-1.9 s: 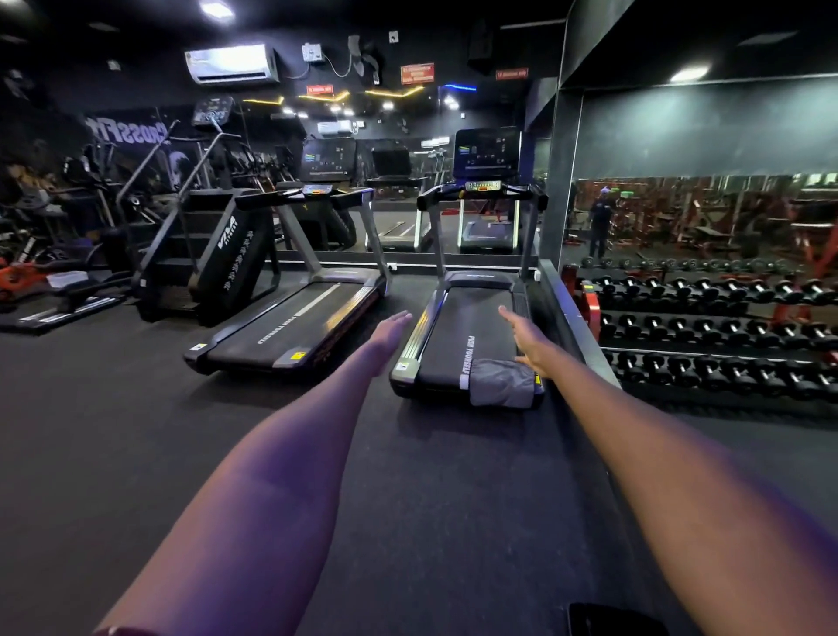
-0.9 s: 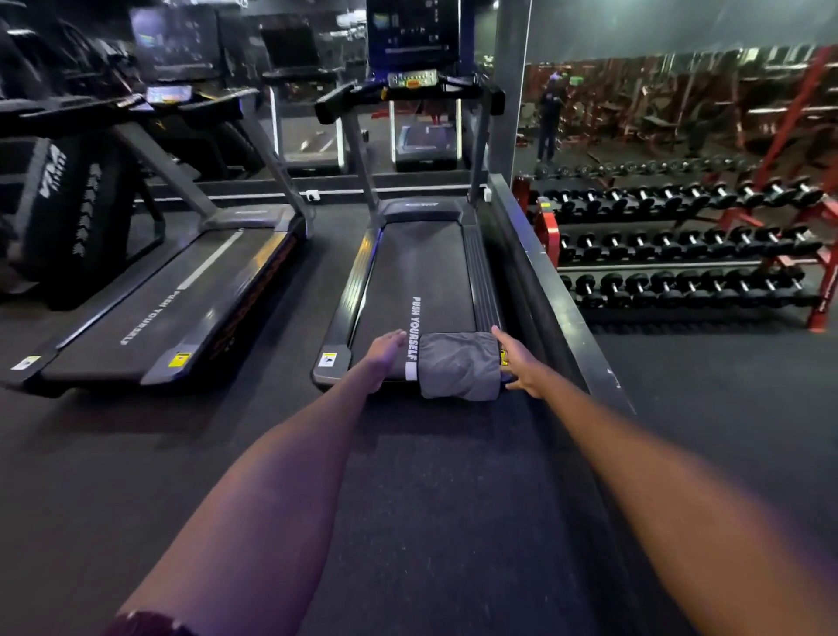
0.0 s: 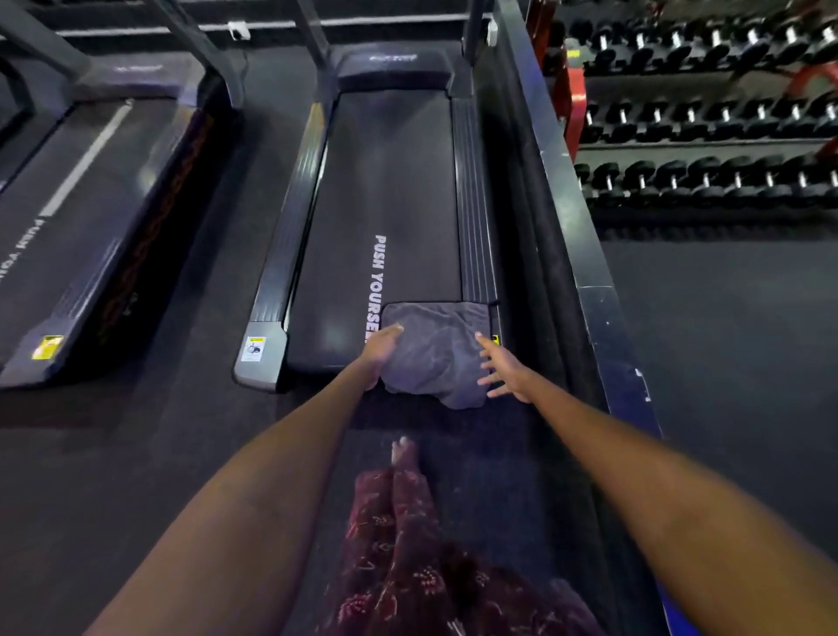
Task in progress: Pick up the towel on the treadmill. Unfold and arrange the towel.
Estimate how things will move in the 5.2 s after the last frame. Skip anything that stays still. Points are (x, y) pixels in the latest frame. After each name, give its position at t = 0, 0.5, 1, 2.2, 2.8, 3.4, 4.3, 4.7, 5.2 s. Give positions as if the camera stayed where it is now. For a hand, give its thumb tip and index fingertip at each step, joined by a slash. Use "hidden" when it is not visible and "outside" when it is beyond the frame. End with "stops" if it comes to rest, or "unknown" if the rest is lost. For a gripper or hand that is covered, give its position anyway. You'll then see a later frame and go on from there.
pink and gray towel: (435, 351) (435, 351) (435, 351) (429, 341) (428, 318) (380, 283) (217, 223) (214, 222) (241, 281)
left hand: (403, 332)/(409, 338) (416, 289)/(417, 291) (422, 310)/(417, 307) (410, 309)/(420, 309) (430, 302)/(423, 288) (338, 252)/(354, 236) (89, 108)/(130, 79) (53, 52)/(84, 35) (61, 136)/(97, 117)
right hand: (475, 333)/(478, 352) (451, 291)/(451, 308) (441, 312)/(446, 312) (436, 309)/(441, 298) (427, 294)/(444, 281) (428, 254)/(416, 240) (237, 73)/(238, 40) (184, 12)/(188, 2) (245, 71)/(258, 77)

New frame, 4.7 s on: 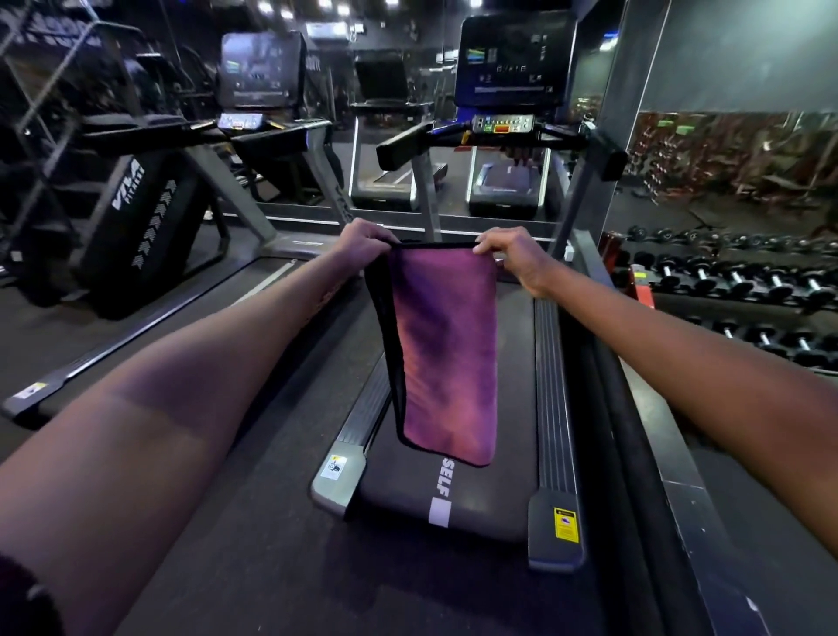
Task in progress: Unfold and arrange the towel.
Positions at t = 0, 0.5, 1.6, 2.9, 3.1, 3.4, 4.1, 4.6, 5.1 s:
pink and gray towel: (443, 348) (446, 386) (428, 397) (408, 359) (388, 344) (395, 374) (410, 395) (360, 404) (327, 406)
left hand: (379, 254)/(392, 247) (376, 291)/(389, 284) (362, 325)/(363, 305) (400, 242)/(398, 234) (359, 227)/(356, 219) (340, 308)/(362, 306) (391, 371)/(384, 369) (339, 341)/(340, 352) (268, 370)/(261, 374)
right hand: (471, 252)/(475, 249) (483, 276)/(486, 280) (484, 294)/(485, 283) (446, 379)/(446, 370) (444, 398)/(447, 396) (440, 370)/(443, 343) (442, 359)/(438, 344) (416, 386)/(414, 373) (389, 372)/(400, 364)

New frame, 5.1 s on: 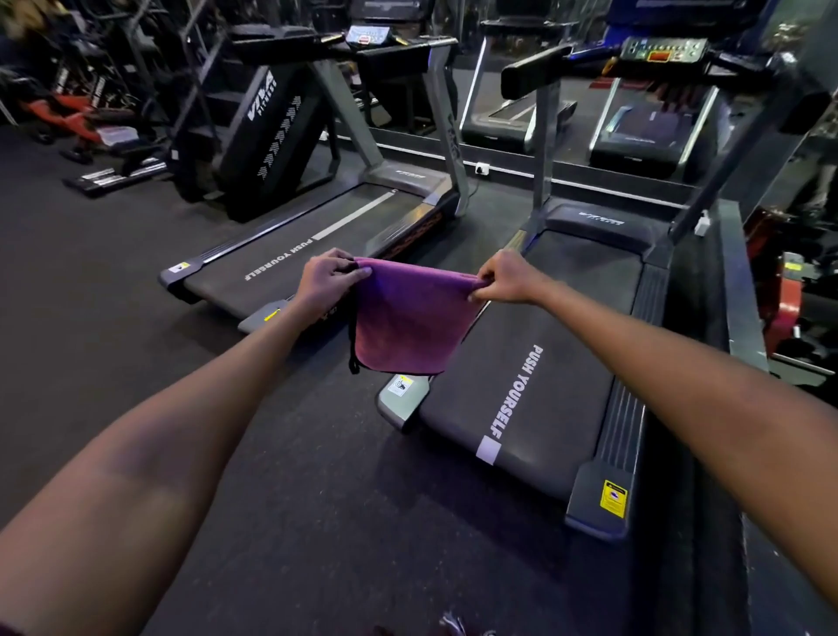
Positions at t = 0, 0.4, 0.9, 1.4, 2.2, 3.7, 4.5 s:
pink and gray towel: (410, 316) (384, 314) (355, 313) (353, 300) (350, 315) (422, 263) (507, 188)
left hand: (364, 273)/(357, 276) (328, 275)/(321, 273) (290, 265)/(290, 267) (279, 253)/(270, 238) (339, 226)/(329, 236) (394, 218)/(396, 226) (489, 152)/(482, 167)
right hand: (472, 298)/(484, 293) (438, 279)/(452, 276) (408, 279)/(421, 271) (394, 244)/(404, 222) (344, 285)/(348, 274) (429, 225)/(445, 228) (521, 160)/(536, 166)

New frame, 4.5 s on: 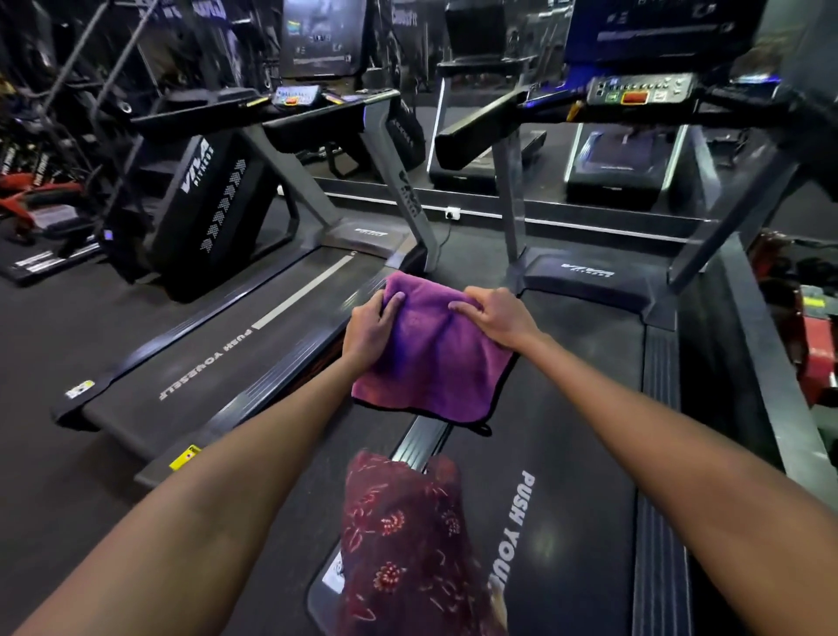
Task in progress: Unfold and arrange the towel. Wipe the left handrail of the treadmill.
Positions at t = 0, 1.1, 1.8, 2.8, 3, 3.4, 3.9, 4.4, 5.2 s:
pink and gray towel: (433, 351) (522, 139) (480, 132) (478, 131) (478, 131) (480, 128) (486, 123) (487, 126) (496, 124)
left hand: (399, 295)/(391, 318) (486, 122)/(481, 130) (454, 122)/(439, 125) (427, 136)/(431, 143) (420, 136)/(429, 144) (421, 134)/(430, 142) (466, 111)/(441, 128) (466, 118)/(450, 117) (466, 115)/(450, 126)
right hand: (451, 304)/(477, 315) (526, 105)/(546, 106) (472, 106)/(472, 101) (461, 134)/(444, 132) (448, 128)/(438, 133) (455, 127)/(442, 132) (462, 121)/(451, 127) (466, 125)/(453, 128) (469, 114)/(462, 115)

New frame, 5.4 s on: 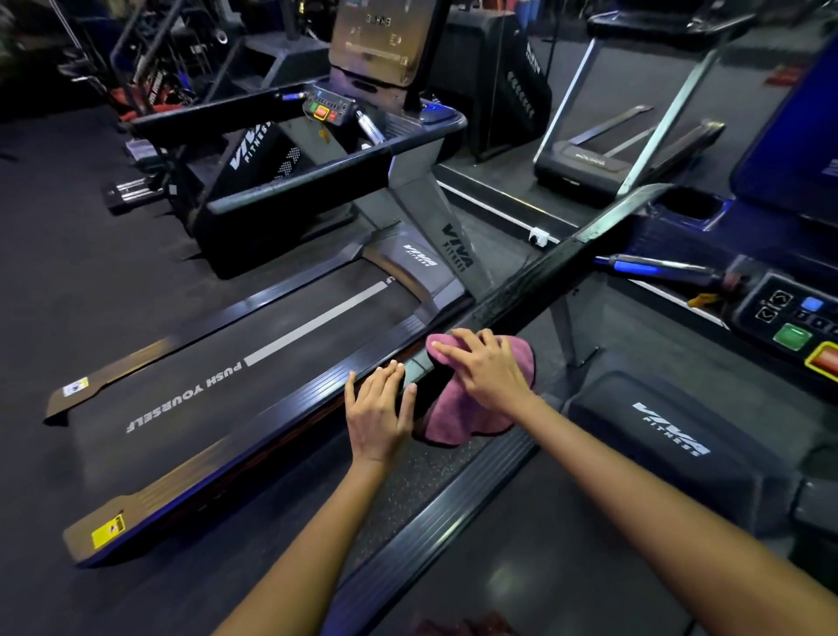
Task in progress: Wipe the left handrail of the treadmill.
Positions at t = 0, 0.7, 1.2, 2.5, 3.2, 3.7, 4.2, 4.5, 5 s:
pink and gray towel: (477, 386) (515, 353) (513, 343) (553, 316) (532, 339) (544, 325) (569, 305) (544, 322) (547, 315)
left hand: (409, 378)/(400, 369) (465, 390)/(432, 332) (468, 393)/(436, 334) (496, 371)/(469, 310) (502, 373)/(473, 309) (506, 348)/(482, 297) (514, 335)/(505, 283) (515, 333)/(502, 277) (514, 336)/(505, 285)
right hand: (453, 363)/(438, 350) (471, 323)/(460, 308) (476, 322)/(458, 309) (515, 293)/(501, 280) (531, 307)/(506, 290) (539, 291)/(522, 278) (543, 273)/(527, 265) (547, 295)/(526, 278) (545, 285)/(527, 273)

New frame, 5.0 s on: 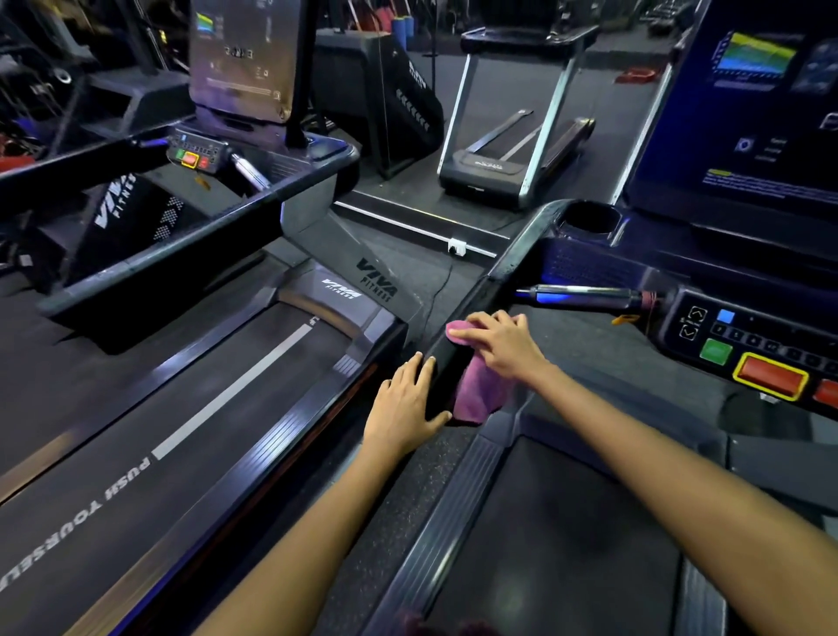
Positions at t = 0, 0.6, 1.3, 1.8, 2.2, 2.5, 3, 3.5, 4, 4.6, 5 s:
pink and gray towel: (481, 372) (505, 345) (513, 333) (520, 328) (521, 329) (519, 331) (561, 288) (554, 305) (553, 305) (553, 295) (549, 306)
left hand: (450, 408)/(429, 350) (453, 401)/(428, 350) (484, 345)/(459, 310) (493, 349)/(459, 310) (489, 347)/(460, 309) (488, 343)/(458, 309) (489, 342)/(460, 311) (492, 334)/(461, 312) (516, 290)/(480, 273) stops
right hand: (472, 340)/(451, 329) (473, 308)/(460, 302) (499, 298)/(482, 289) (508, 287)/(489, 280) (509, 293)/(490, 283) (493, 297)/(474, 289) (530, 252)/(522, 262) (499, 296)/(491, 269) (510, 287)/(491, 264) (514, 262)/(508, 242) (512, 277)/(501, 249)

